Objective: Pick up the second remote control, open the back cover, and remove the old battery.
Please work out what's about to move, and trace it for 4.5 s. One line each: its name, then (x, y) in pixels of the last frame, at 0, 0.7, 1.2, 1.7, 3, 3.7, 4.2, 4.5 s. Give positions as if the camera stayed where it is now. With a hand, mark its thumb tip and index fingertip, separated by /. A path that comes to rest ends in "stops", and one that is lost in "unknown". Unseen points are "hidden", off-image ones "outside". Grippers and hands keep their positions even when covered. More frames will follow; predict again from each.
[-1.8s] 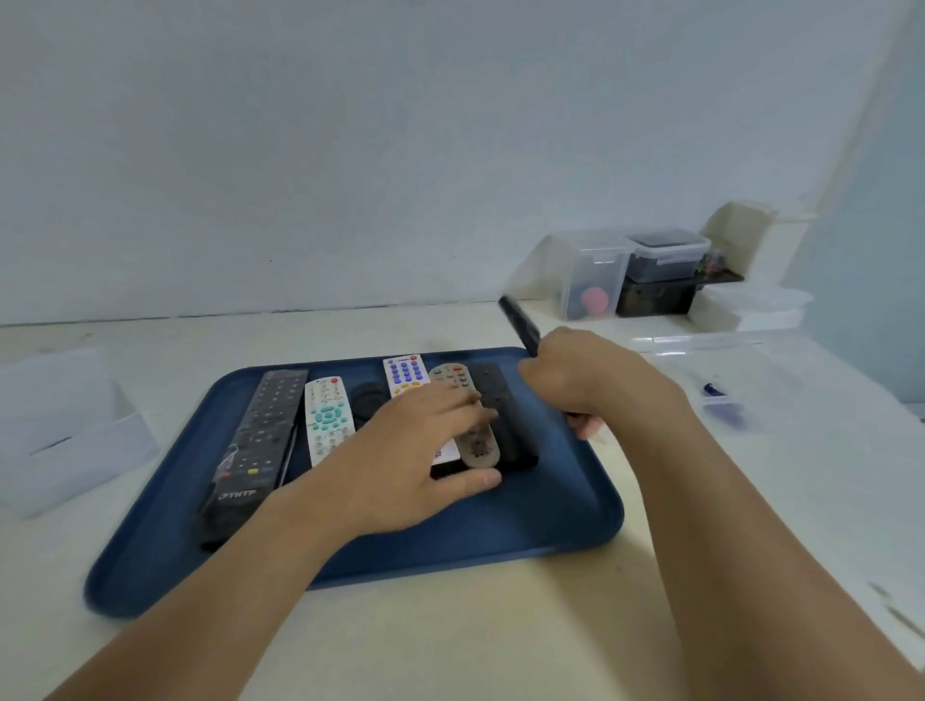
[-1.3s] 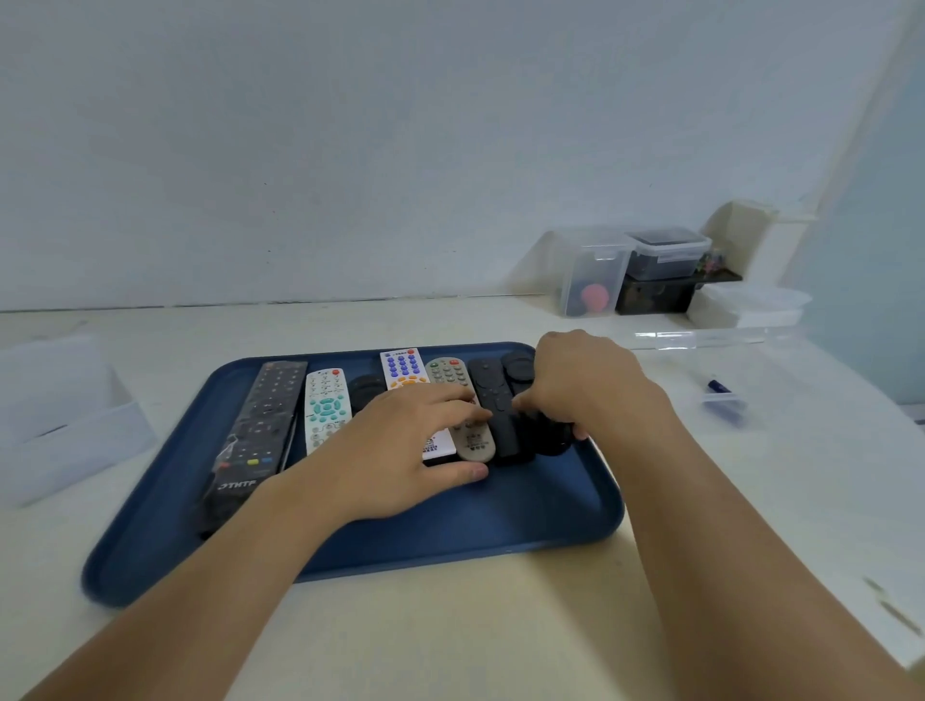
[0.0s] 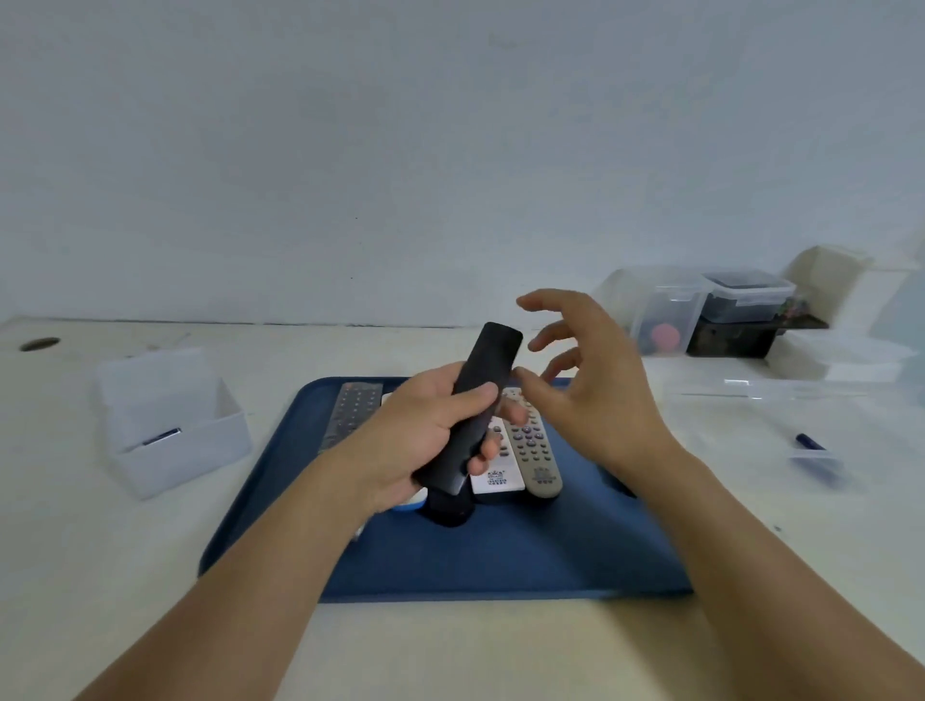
slim black remote: (470, 408) (479, 407) (488, 408) (448, 399) (491, 388) (493, 393) (490, 383) (483, 406)
black battery cover: (493, 353) (509, 355) (519, 352) (529, 523) (536, 555) stops
red battery: hidden hidden hidden (457, 338) (501, 364) (514, 366) (513, 325) (542, 316)
red battery: hidden hidden hidden (471, 344) (509, 370) (519, 376) (510, 361) (505, 351)
left hand: (493, 389)/(511, 389) (506, 375)/(502, 409) (513, 368)/(508, 412) (446, 343)/(483, 378) (504, 376)/(513, 404) (510, 377)/(512, 411) (503, 351)/(511, 384) (489, 349)/(510, 384)
right hand: (527, 370)/(516, 312) (507, 360)/(501, 333) (516, 352)/(511, 339) (540, 520)/(532, 487) (515, 339)/(521, 335) (524, 337)/(520, 335) (509, 334)/(512, 311) (555, 304)/(557, 305)

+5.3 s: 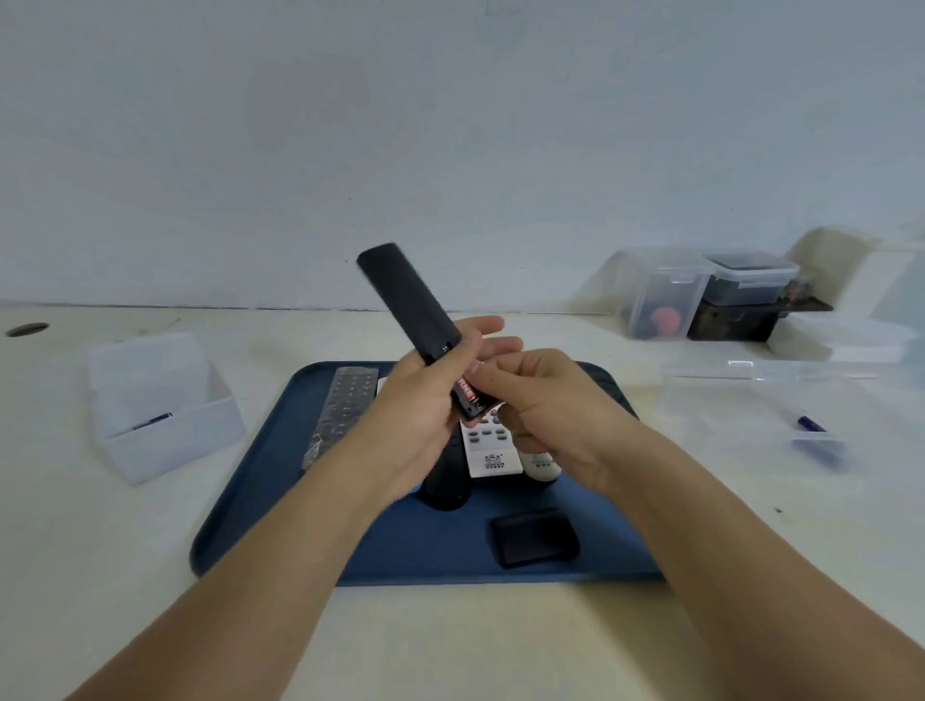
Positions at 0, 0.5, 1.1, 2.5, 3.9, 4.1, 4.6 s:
slim black remote: (428, 328) (438, 331) (455, 336) (468, 354) (513, 375) stops
red battery: (528, 339) (518, 370) (509, 367) (540, 372) hidden (714, 408) (714, 408)
red battery: (467, 392) (444, 373) hidden hidden hidden hidden hidden
left hand: (484, 331)/(505, 333) (415, 301)/(490, 366) (440, 307)/(508, 381) (457, 325)/(508, 374) (507, 348)/(551, 404) stops
right hand: (467, 364)/(470, 401) (446, 385)/(466, 361) (463, 359)/(464, 360) (533, 318)/(545, 334) (770, 405)/(759, 388) (756, 401)/(748, 398) (717, 423)/(701, 422)

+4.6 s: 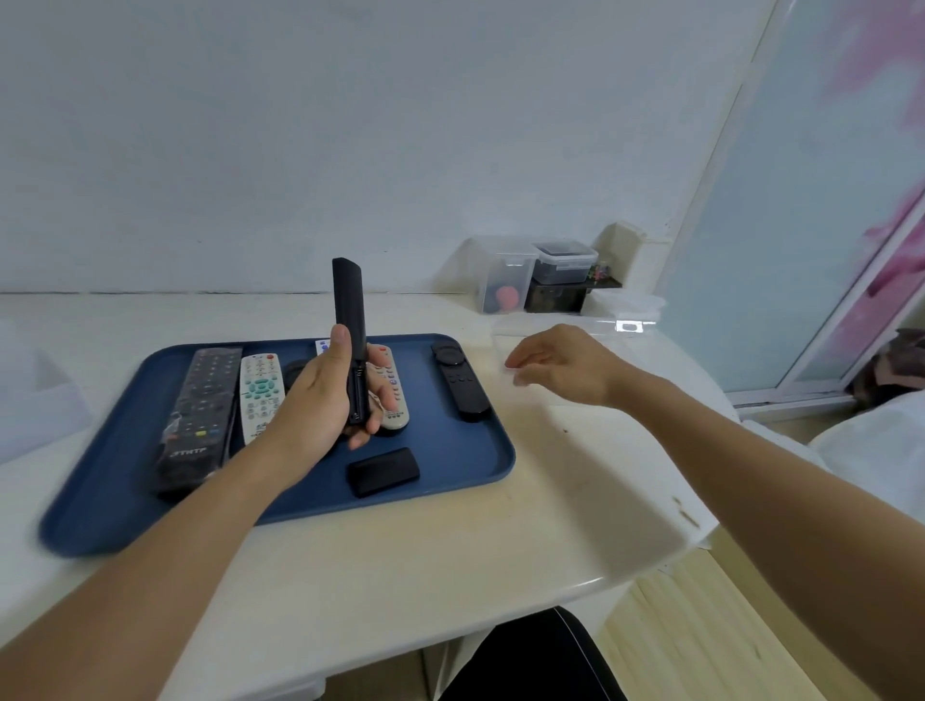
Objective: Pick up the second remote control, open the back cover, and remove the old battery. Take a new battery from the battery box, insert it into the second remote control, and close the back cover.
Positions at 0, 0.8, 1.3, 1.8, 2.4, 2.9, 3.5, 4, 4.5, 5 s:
slim black remote: (353, 341) outside outside outside outside outside outside (160, 314) (287, 329) (300, 324)
white translucent battery box: (35, 402) (35, 402) (75, 413) (62, 397) (32, 391) (15, 386) outside stops
blue and yellow battery: hidden hidden hidden hidden hidden hidden (117, 329) (252, 328) (296, 338) (285, 363)
blue and yellow battery: hidden hidden hidden hidden hidden hidden (153, 359) (264, 341) (362, 325) (339, 337)
left hand: (344, 320)/(391, 362) outside outside outside outside outside outside (138, 302)/(199, 321) (266, 333)/(310, 339) (286, 333)/(321, 337)
right hand: (522, 372)/(513, 372) (44, 371)/(12, 376) (16, 414)/outside (73, 416)/(11, 398) (44, 404)/(42, 392) outside (131, 345)/(95, 344) (275, 326)/(255, 337) (323, 332)/(321, 320) (291, 335)/(288, 338)

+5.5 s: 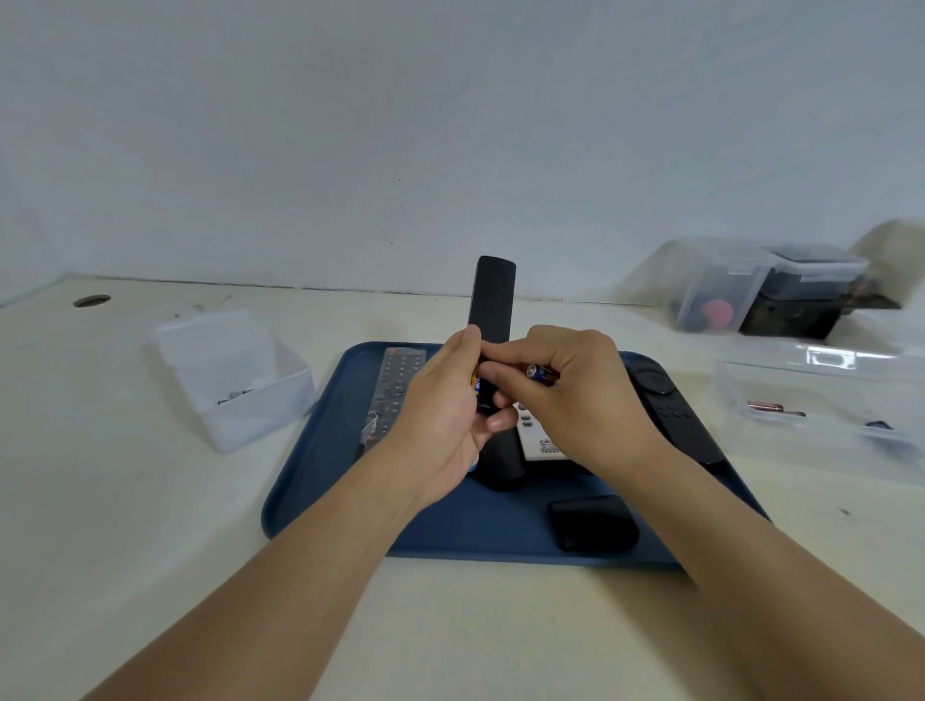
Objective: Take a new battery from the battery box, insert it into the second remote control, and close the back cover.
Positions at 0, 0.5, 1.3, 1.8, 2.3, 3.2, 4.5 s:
slim black remote: (490, 332) (478, 318) (464, 315) (473, 317) (457, 325) (454, 305) (478, 323)
blue and yellow battery: (476, 383) (461, 357) (480, 359) (488, 362) (479, 373) hidden (492, 366)
blue and yellow battery: (541, 373) (549, 364) hidden hidden (495, 354) (509, 356) (511, 367)
left hand: (476, 329)/(507, 346) (469, 321)/(491, 329) (494, 343)/(494, 304) (498, 340)/(511, 320) (470, 336)/(495, 328) (499, 339)/(502, 309) (516, 365)/(529, 341)
right hand: (491, 363)/(474, 346) (511, 344)/(482, 321) (543, 320)/(537, 317) (533, 319)/(523, 316) (504, 369)/(508, 369) (496, 361)/(489, 340) (514, 409)/(515, 380)

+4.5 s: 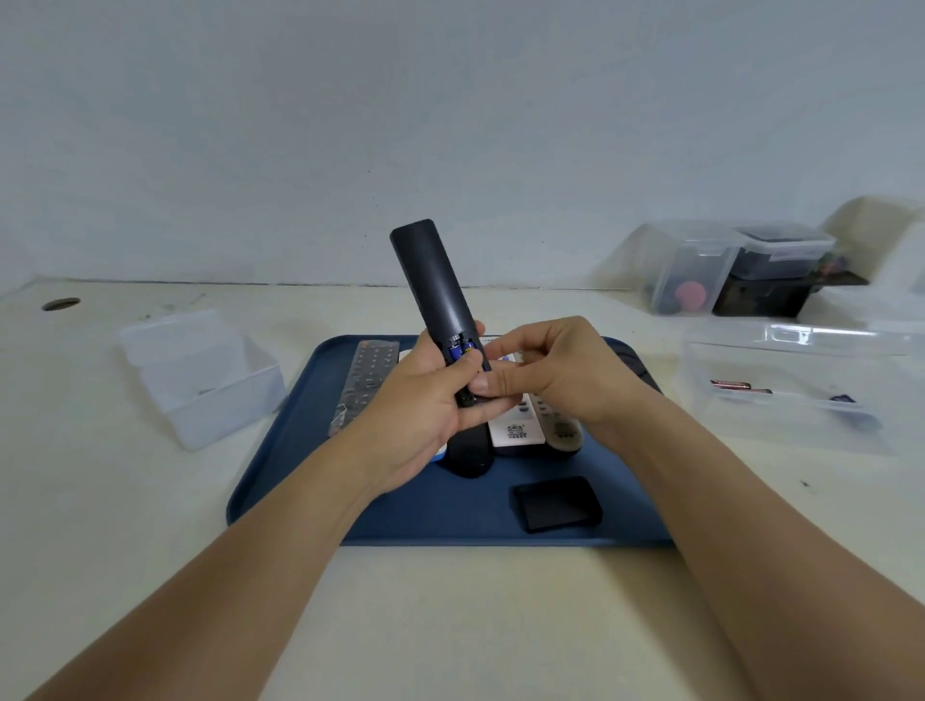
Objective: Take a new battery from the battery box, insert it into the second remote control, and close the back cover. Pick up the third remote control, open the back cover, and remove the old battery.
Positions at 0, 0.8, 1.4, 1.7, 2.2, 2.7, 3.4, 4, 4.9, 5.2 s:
slim black remote: (441, 311) (460, 327) (451, 310) (445, 313) (483, 317) (514, 318) (618, 352) (606, 431) stops
black battery cover: (556, 503) (563, 510) (481, 378) (479, 378) (485, 390) (494, 390) (610, 400) (604, 442) hidden hidden
blue and yellow battery: (476, 354) (465, 371) hidden hidden hidden hidden hidden hidden hidden hidden
gray remote with black back: (559, 426) (559, 426) (559, 426) (559, 426) (559, 426) (559, 426) (559, 426) (551, 393) (453, 315) (449, 312)
left hand: (480, 352)/(492, 327) (473, 342)/(481, 330) (469, 334)/(490, 321) (468, 339)/(488, 319) (489, 343)/(520, 332) (503, 347)/(524, 364) (526, 373)/(514, 360) (538, 452)/(525, 404) (445, 278)/(480, 309) (422, 282)/(464, 306)
right hand: (478, 396)/(481, 366) (540, 532)/(538, 490) (471, 348)/(492, 357) (473, 351)/(494, 360) (460, 447)/(487, 249) (477, 429)/(501, 227) (575, 343)/(621, 358) (528, 392)/(570, 385) (474, 353)/(465, 301) (462, 377)/(477, 294)

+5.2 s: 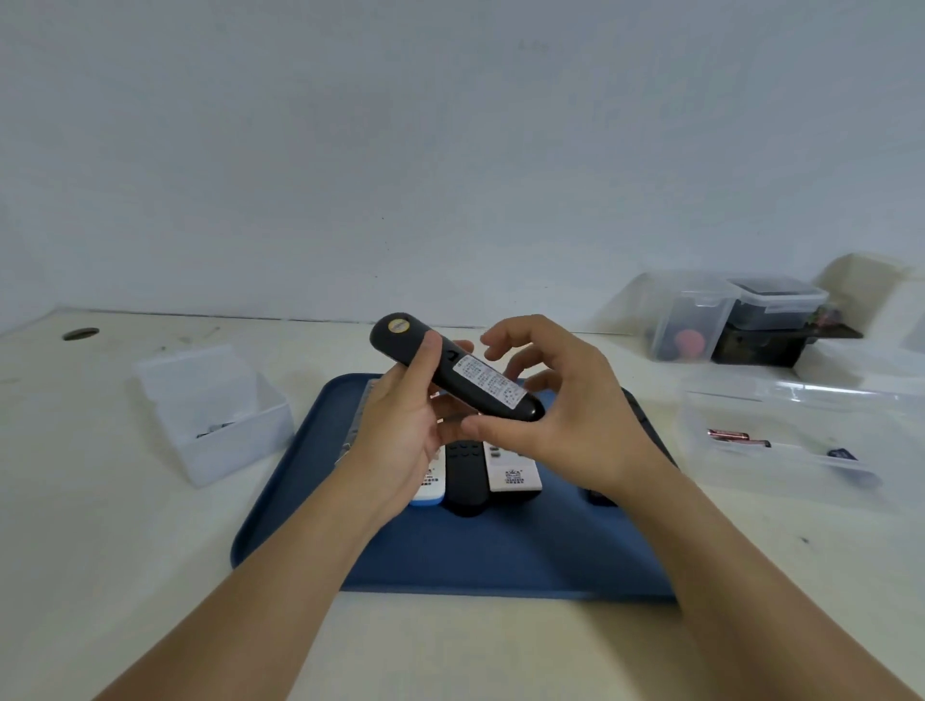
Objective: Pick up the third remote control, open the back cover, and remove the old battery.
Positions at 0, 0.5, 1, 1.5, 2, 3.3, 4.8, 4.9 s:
gray remote with black back: (457, 367) (430, 420) (435, 443) (473, 446) (504, 433) (455, 405) (474, 442) (472, 446)
battery cover with white label: (487, 382) (461, 433) (477, 457) (575, 486) (606, 550) stops
purple battery: hidden hidden hidden (467, 430) (481, 432) (476, 407) (542, 380) (540, 382)
left hand: (431, 332)/(470, 354) (426, 338)/(491, 374) (447, 349)/(515, 388) (468, 357)/(501, 392) (488, 391)/(511, 379) (458, 370)/(482, 362) (479, 383)/(505, 405) (478, 385)/(503, 404)
right hand: (466, 425)/(483, 346) (453, 405)/(460, 379) (459, 396)/(457, 380) (562, 466)/(581, 460) (597, 491)/(610, 477) (467, 395)/(475, 377) (498, 374)/(502, 367) (494, 377)/(497, 369)

